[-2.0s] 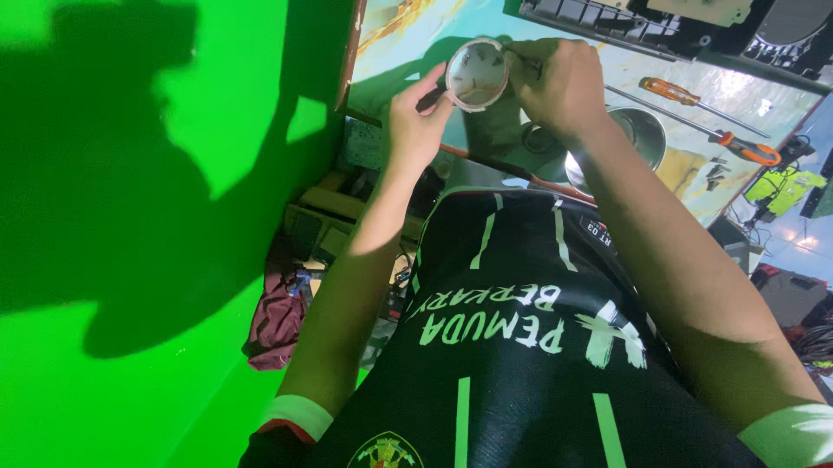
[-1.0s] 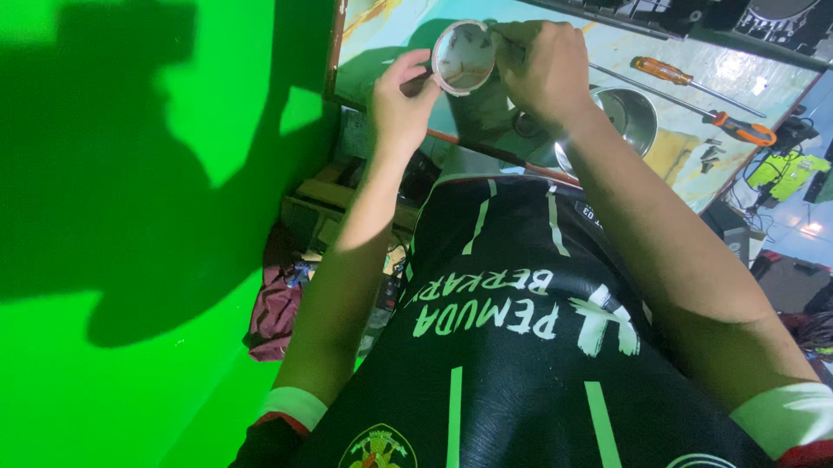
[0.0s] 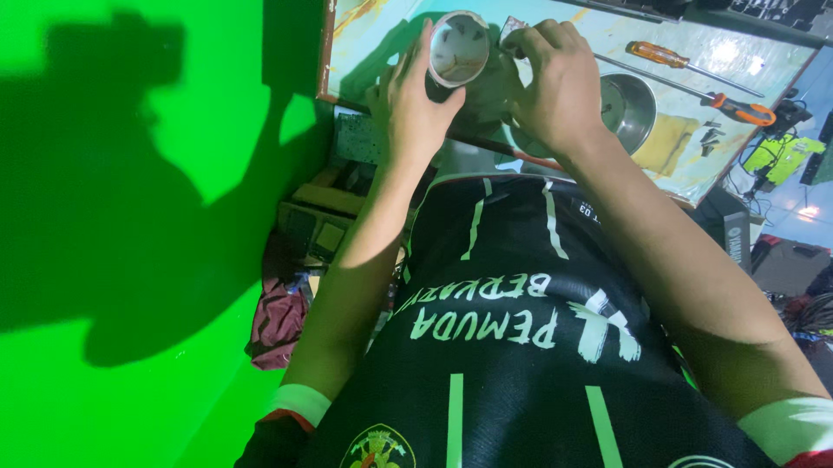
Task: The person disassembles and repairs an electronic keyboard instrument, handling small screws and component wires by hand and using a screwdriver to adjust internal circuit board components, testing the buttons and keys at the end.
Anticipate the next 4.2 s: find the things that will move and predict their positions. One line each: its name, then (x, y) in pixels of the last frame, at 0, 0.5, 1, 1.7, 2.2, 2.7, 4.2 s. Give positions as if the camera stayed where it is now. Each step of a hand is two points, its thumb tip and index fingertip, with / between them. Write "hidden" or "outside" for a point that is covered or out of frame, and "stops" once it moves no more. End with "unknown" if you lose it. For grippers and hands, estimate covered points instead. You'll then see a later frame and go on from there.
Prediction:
left hand: (461, 92)/(426, 20) (465, 93)/(432, 19) (456, 91)/(426, 20) (446, 97)/(423, 38) (437, 90)/(424, 31) (425, 87)/(426, 29) (453, 70)/(461, 69)
right hand: (512, 67)/(511, 51) (480, 63)/(481, 59) (466, 70)/(472, 70) (481, 65)/(481, 59) (487, 71)/(485, 64) (477, 67)/(477, 65) (472, 58)/(470, 55)

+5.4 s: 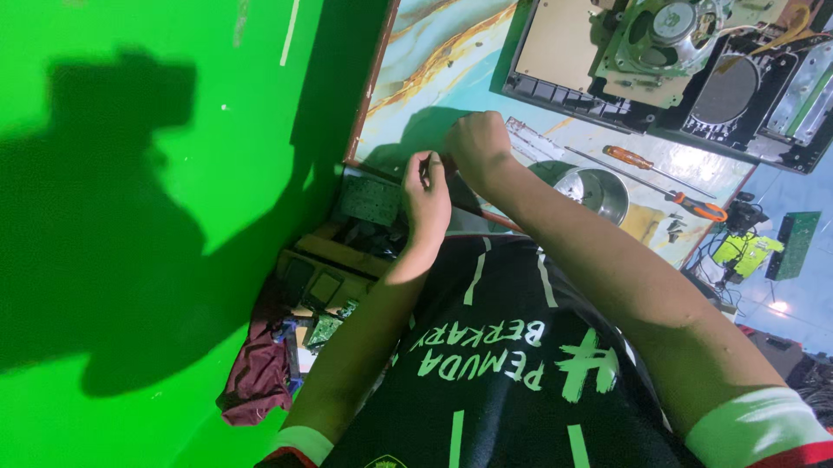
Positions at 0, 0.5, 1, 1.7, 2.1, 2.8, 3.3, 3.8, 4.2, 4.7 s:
small metal screw: hidden hidden hidden hidden hidden (749, 174) (723, 168) outside outside hidden
small metal screw: hidden hidden hidden hidden hidden (646, 223) (604, 228) (743, 201) (801, 161) hidden
left hand: (435, 157)/(439, 158) (434, 156)/(438, 155) (452, 137)/(466, 153) (609, 160)/(626, 176) (637, 166)/(645, 200) (632, 167)/(649, 188) (599, 182)/(611, 146) (756, 162)/(754, 107) (793, 114)/outside (747, 89)/(816, 57)
right hand: (458, 162)/(468, 159) (457, 158)/(465, 155) (497, 177)/(502, 160) (670, 236)/(671, 220) (677, 242)/(681, 228) (770, 181)/(748, 178) (741, 171)/(728, 166) outside outside (832, 154)/(824, 140)

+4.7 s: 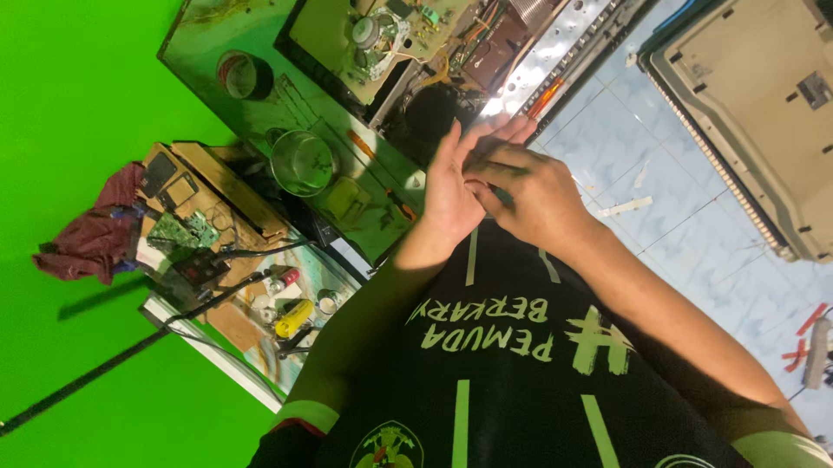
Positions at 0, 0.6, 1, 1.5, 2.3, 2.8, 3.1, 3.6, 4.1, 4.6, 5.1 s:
left hand: (452, 121)/(506, 118) (460, 145)/(472, 145) (449, 170)/(454, 166) (463, 156)/(451, 131) (465, 128)/(453, 120) (460, 128)/(442, 123) (454, 143)/(448, 131) (453, 143)/(445, 131) (455, 154)/(443, 141) (472, 142)/(462, 128) (476, 149)/(470, 139)
right hand: (479, 192)/(470, 176) (510, 147)/(504, 140) (517, 131)/(517, 127) (496, 137)/(486, 134) (489, 138)/(473, 126) (488, 144)/(467, 133) (475, 139)/(465, 139) (475, 133)/(464, 137) (479, 168)/(472, 137) (484, 158)/(472, 144) (480, 162)/(472, 146)

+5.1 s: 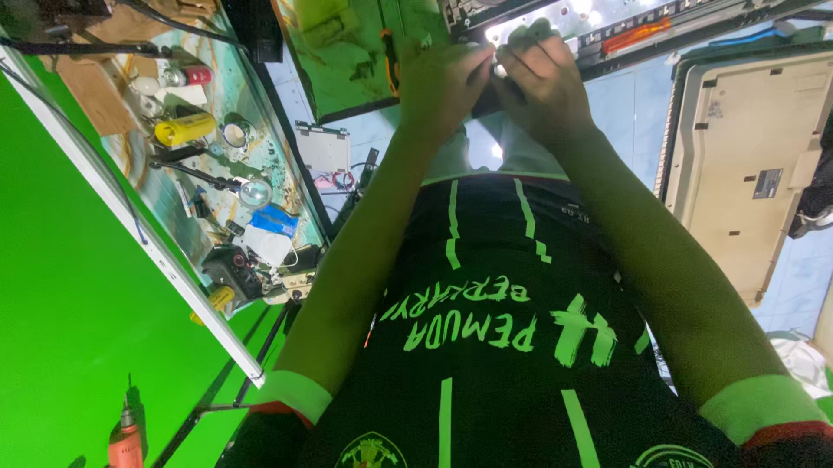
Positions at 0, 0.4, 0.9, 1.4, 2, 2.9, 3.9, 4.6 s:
left hand: (494, 56)/(495, 39) (493, 57)/(492, 39) (484, 44)/(481, 26) (486, 36)/(478, 29) (494, 34)/(484, 19) (493, 37)/(482, 21) (451, 22)/outside (456, 23)/(510, 9)
right hand: (490, 74)/(494, 48) (491, 77)/(493, 52) (491, 75)/(492, 49) (488, 75)/(491, 48) (482, 73)/(488, 46) (493, 78)/(494, 56) (508, 67)/(504, 47) (487, 69)/(484, 52)

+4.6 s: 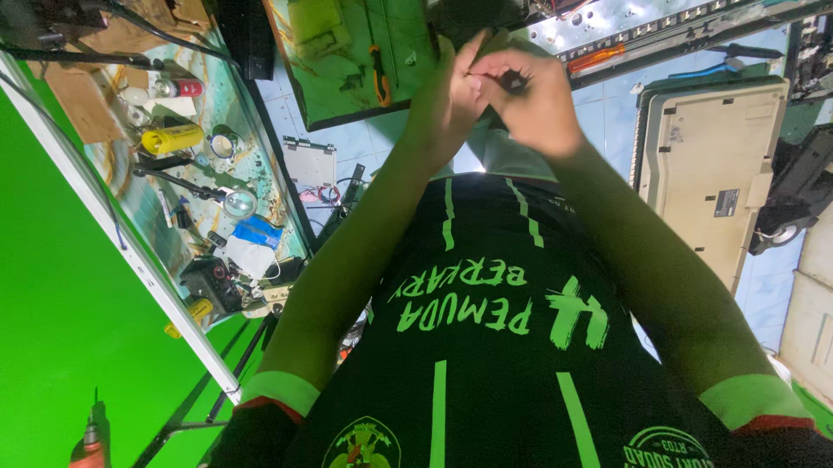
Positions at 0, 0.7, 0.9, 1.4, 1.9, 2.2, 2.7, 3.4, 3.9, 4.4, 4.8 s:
left hand: (444, 40)/(493, 31) (414, 22)/(433, 25) (390, 56)/(401, 65) (464, 134)/(464, 123) (470, 200)/(469, 199) (474, 223)/(474, 222) (474, 269)/(470, 261) (510, 309)/(509, 304) (515, 251)/(509, 247) (495, 188)/(494, 184) (487, 161)/(481, 156)
right hand: (472, 82)/(469, 67) (487, 57)/(494, 56) (524, 59)/(532, 60) (557, 146)/(557, 144) (573, 180)/(575, 166) (567, 188)/(562, 178) (571, 208)/(566, 201) (614, 226)/(610, 218) (567, 191)/(561, 183) (506, 156)/(504, 152) (478, 154)/(478, 147)

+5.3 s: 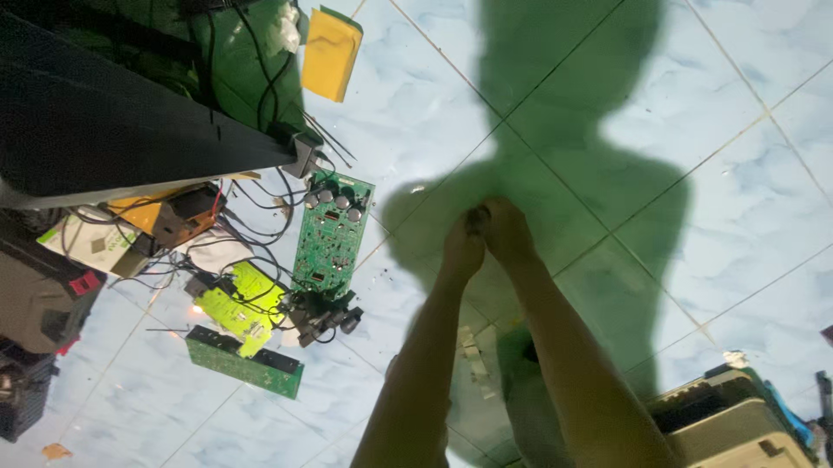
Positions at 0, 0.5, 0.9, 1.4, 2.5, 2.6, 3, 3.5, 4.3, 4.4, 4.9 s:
left hand: (477, 221)/(483, 199) (470, 235)/(480, 209) (467, 308)/(486, 287) outside unknown
right hand: (471, 199)/(475, 198) (469, 210)/(474, 208) (496, 290)/(502, 278) outside unknown

